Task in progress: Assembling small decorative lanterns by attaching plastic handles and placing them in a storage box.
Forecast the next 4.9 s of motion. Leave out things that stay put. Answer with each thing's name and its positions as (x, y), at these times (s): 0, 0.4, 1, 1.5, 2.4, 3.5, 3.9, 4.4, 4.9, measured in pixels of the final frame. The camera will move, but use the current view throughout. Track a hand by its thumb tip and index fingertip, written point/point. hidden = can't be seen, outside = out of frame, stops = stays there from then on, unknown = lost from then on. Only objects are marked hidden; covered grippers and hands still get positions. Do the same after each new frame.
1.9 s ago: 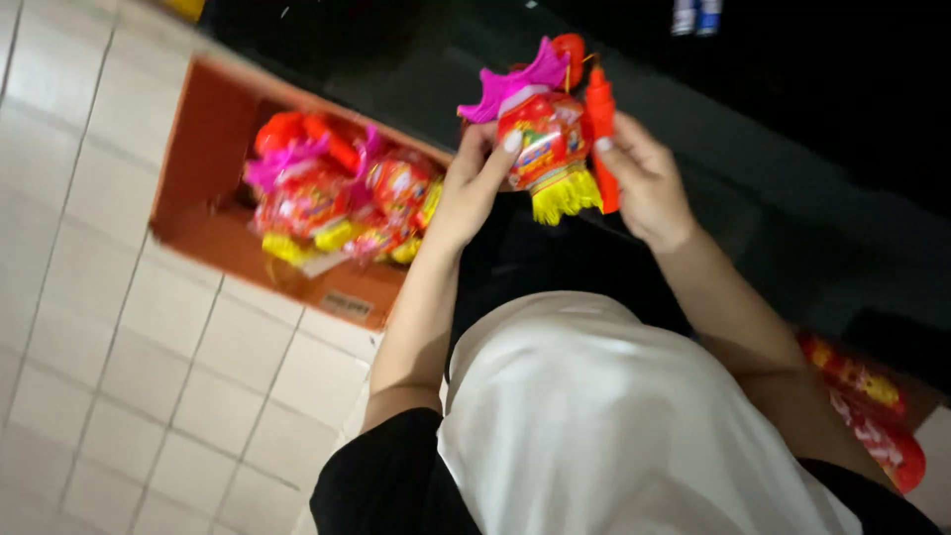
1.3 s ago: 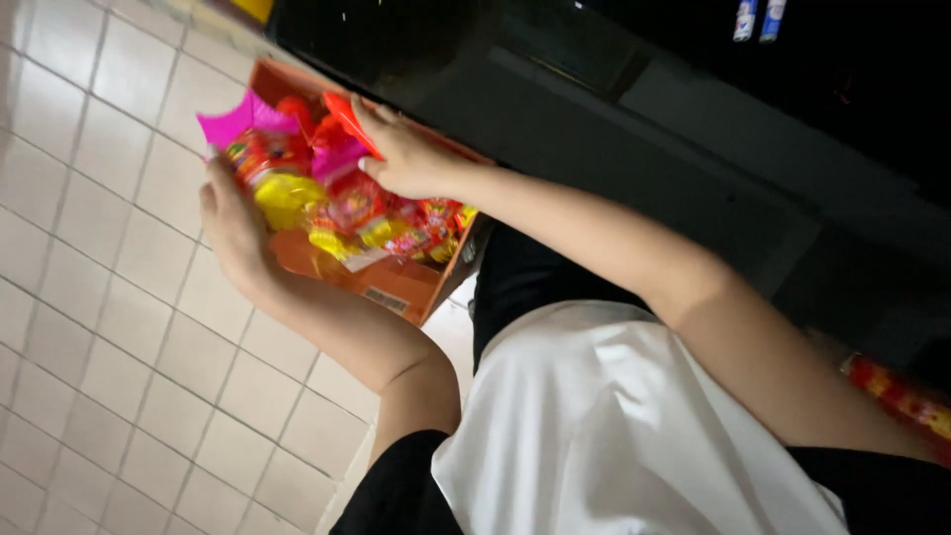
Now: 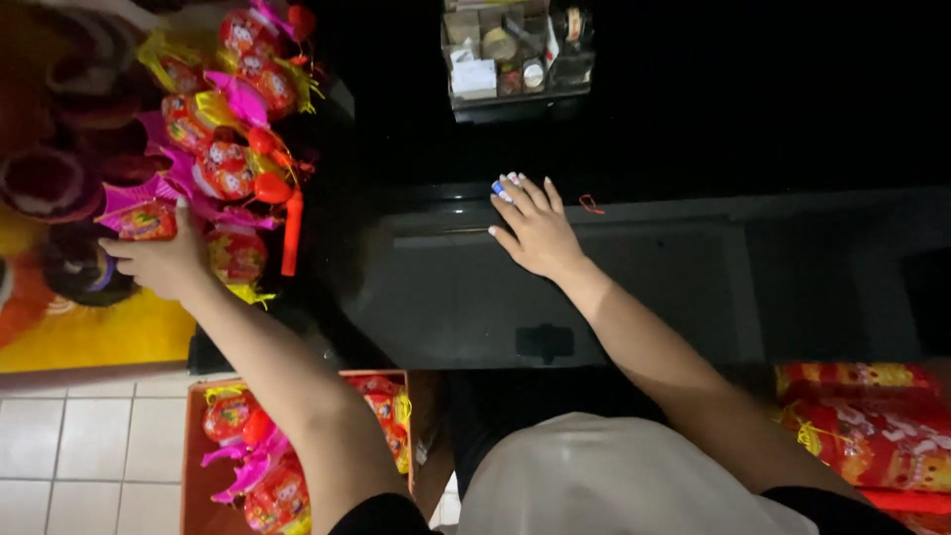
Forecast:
red lantern with pink roof: (149, 223) (146, 224) (181, 266) (475, 309) (459, 254) (477, 251) (493, 259) (511, 282) (522, 322)
red plastic handle tube: hidden hidden (279, 144) (562, 267) (549, 243) (554, 247) (548, 258) (565, 245) (597, 333)
left hand: (232, 180)/(132, 203) (165, 196)/(59, 217) (198, 222)/(101, 228) (472, 333)/(452, 258) (447, 266)/(463, 227) (459, 260)/(470, 221) (489, 278)/(487, 225) (517, 307)/(528, 291) (496, 351)/(505, 260)
right hand: (490, 231)/(493, 197) (494, 234)/(494, 205) (493, 239)/(502, 180) (525, 283)/(534, 271) (543, 235)/(528, 236) (542, 225)/(534, 234) (536, 241)/(531, 239) (572, 266)/(564, 274) (597, 358)/(578, 331)

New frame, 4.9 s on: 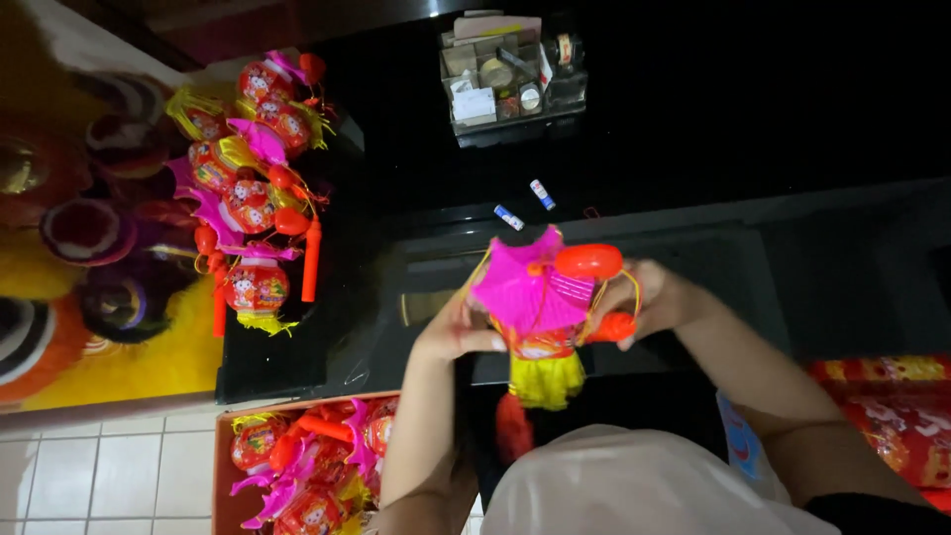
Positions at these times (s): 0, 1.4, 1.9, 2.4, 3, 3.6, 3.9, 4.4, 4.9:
red lantern with pink roof: (538, 315) (452, 295) (418, 243) stops
red plastic handle tube: (612, 327) (587, 241) (568, 250) (544, 237) (540, 228) stops
left hand: (512, 350)/(515, 259) (461, 271)/(453, 269) (558, 255)/(542, 262) (515, 225)/(518, 206) (505, 223)/(502, 208) stops
right hand: (613, 352)/(592, 326) (582, 220)/(562, 229) (559, 236)/(546, 244) (558, 237)/(539, 237) (559, 235)/(557, 244) (567, 228)/(565, 230) (565, 231)/(562, 225) (568, 230)/(563, 229) (566, 232)/(558, 216)

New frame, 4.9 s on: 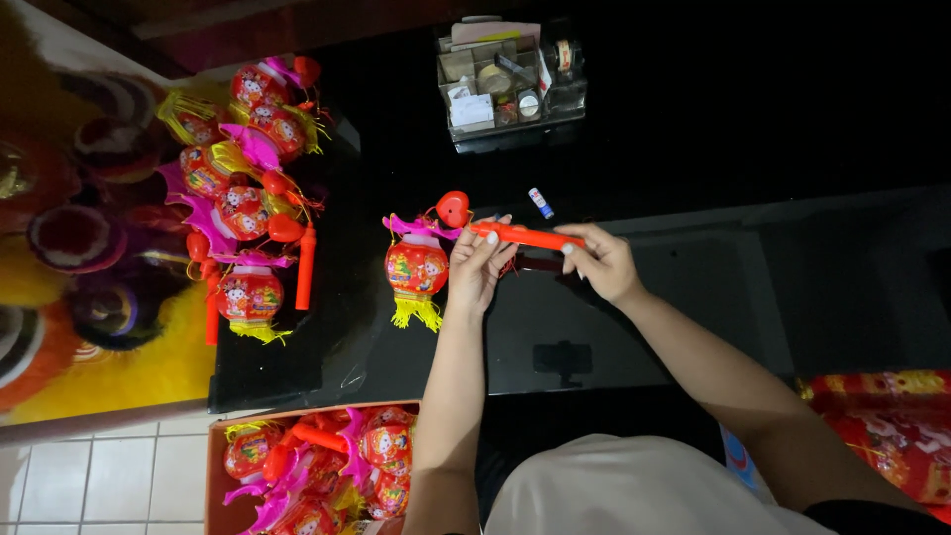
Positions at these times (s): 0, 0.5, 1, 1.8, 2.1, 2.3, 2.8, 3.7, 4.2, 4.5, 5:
red plastic handle tube: (536, 238) (535, 237) (550, 231) (488, 242) (494, 243) (493, 244) (477, 247) (515, 258) (515, 261) (512, 258) (507, 254)
blue and white battery: (541, 202) (541, 202) (541, 202) (541, 202) (551, 197) (558, 194) (574, 187) (546, 210) (539, 216) hidden hidden
left hand: (497, 235)/(494, 219) (495, 236)/(492, 219) (483, 228)/(482, 219) (476, 224)/(478, 227) (482, 223)/(481, 227) (481, 224)/(479, 229) (469, 225)/(469, 227) (525, 250)/(499, 246) (530, 251)/(502, 247) (524, 247)/(497, 246) (518, 243)/(493, 244)
right hand: (565, 246)/(557, 230) (560, 249)/(556, 236) (561, 249)/(569, 229) (522, 209)/(543, 168) (530, 209)/(527, 198) (532, 207)/(528, 198) (578, 180)/(571, 163) (551, 202)/(552, 187) (543, 209)/(533, 192) (538, 213)/(515, 202) (511, 248)/(518, 223)

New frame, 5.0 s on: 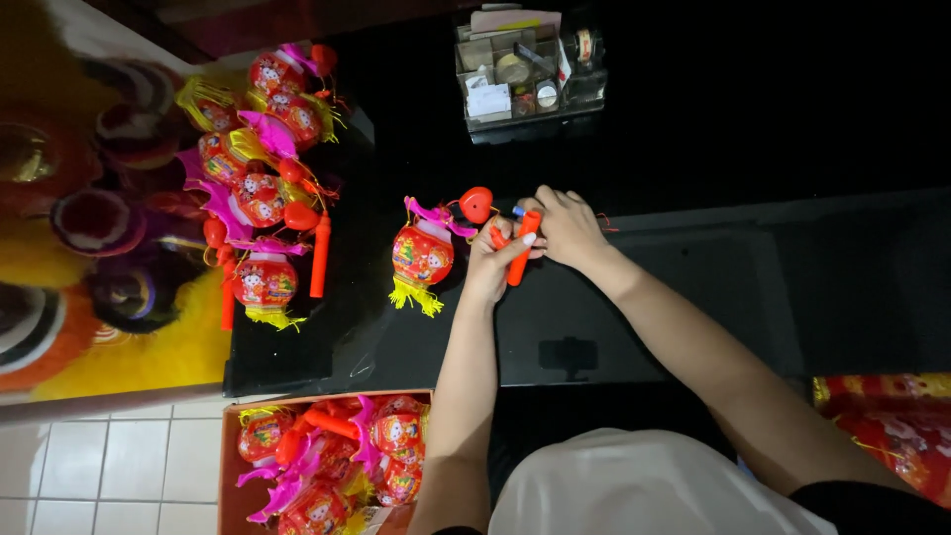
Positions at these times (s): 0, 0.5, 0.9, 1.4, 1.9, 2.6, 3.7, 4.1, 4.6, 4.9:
red plastic handle tube: (522, 248) (520, 250) (529, 255) (536, 265) (526, 253) (531, 224) (540, 226) (533, 222) (547, 244) (538, 234)
blue and white battery: (520, 211) (550, 220) (563, 217) (569, 229) hidden hidden hidden hidden hidden hidden
left hand: (534, 237)/(508, 238) (530, 237)/(506, 239) (543, 248)/(513, 244) (553, 263)/(521, 252) (537, 240)/(506, 242) (513, 218)/(501, 219) (514, 211)/(507, 196) (518, 215)/(509, 196) (519, 218)/(511, 195) (522, 222)/(517, 200)
right hand: (525, 242)/(533, 217) (551, 219)/(541, 212) (558, 219)/(553, 213) (563, 224)/(555, 217) (532, 237)/(524, 196) (538, 236)/(524, 211) (544, 235)/(537, 215) (542, 233)/(532, 215) (548, 229)/(534, 218) (537, 241)/(539, 234)

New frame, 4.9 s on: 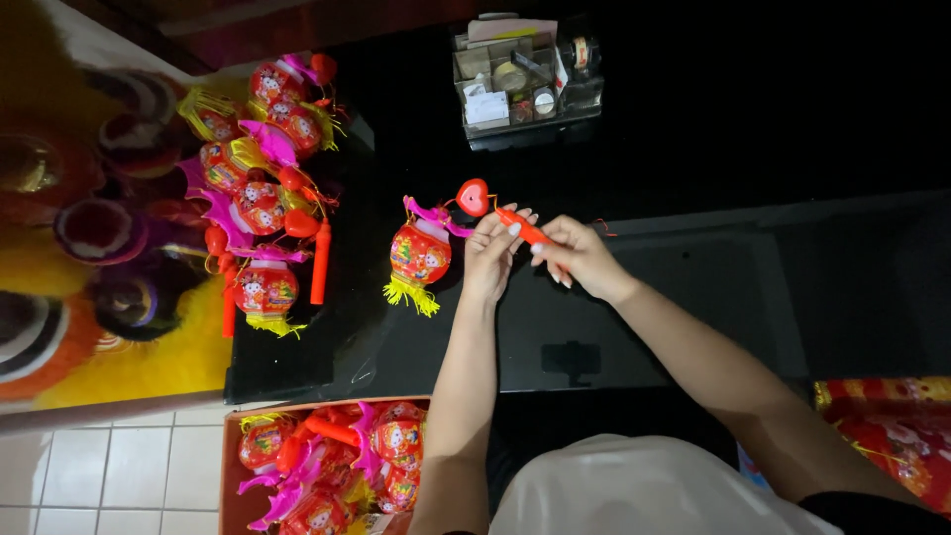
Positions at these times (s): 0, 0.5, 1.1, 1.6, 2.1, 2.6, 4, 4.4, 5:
red lantern with pink roof: (421, 254) (421, 254) (421, 254) (421, 254) (421, 254) (421, 254) (502, 246) (510, 260) (513, 260)
red plastic handle tube: (536, 239) (545, 249) (548, 252) (553, 257) (533, 240) (560, 251) (569, 238) (575, 248) (573, 250)
left hand: (520, 227)/(515, 205) (521, 230)/(514, 210) (516, 231)/(509, 213) (520, 239)/(515, 216) (527, 237)/(521, 215) (534, 273)/(517, 232) (478, 251)/(490, 227) (487, 279)/(496, 226) (483, 259)/(499, 227)
right hand: (535, 246)/(537, 239) (540, 241)/(535, 242) (543, 232)/(533, 252) (544, 235)/(531, 251) (537, 245)/(528, 251) (549, 230)/(541, 244) (556, 222)/(544, 213) (557, 223)/(548, 235) (552, 220)/(545, 232)

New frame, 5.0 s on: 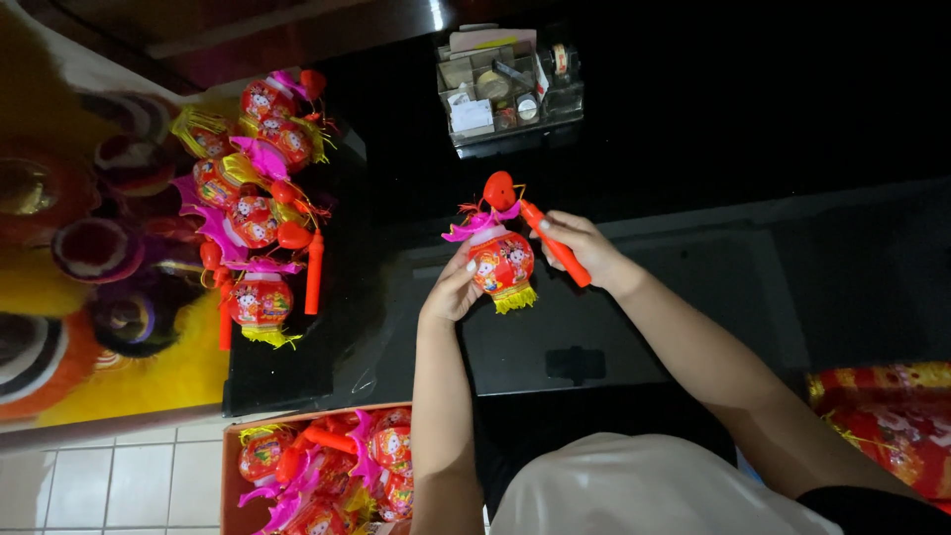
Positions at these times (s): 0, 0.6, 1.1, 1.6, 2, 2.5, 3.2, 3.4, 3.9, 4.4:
red lantern with pink roof: (501, 262) (502, 280) (508, 278) (459, 285) (430, 276) (421, 267) stops
red plastic handle tube: (560, 250) (539, 265) (553, 244) (578, 262) (558, 255) (556, 248) (530, 238) (542, 234) stops
left hand: (473, 263)/(488, 231) (517, 309)/(512, 257) (513, 312)/(520, 284) (470, 288)/(450, 259) (465, 277)/(426, 262) (535, 227)/(543, 206) (508, 232)/(506, 210) stops
right hand: (538, 222)/(532, 233) (531, 249)/(528, 243) (576, 293)/(547, 286) (564, 233)/(556, 250) (543, 231)/(537, 236) (552, 235)/(535, 225) (551, 235)/(551, 250) (552, 240)/(552, 237) (557, 231)/(559, 244) (558, 238)/(561, 259)

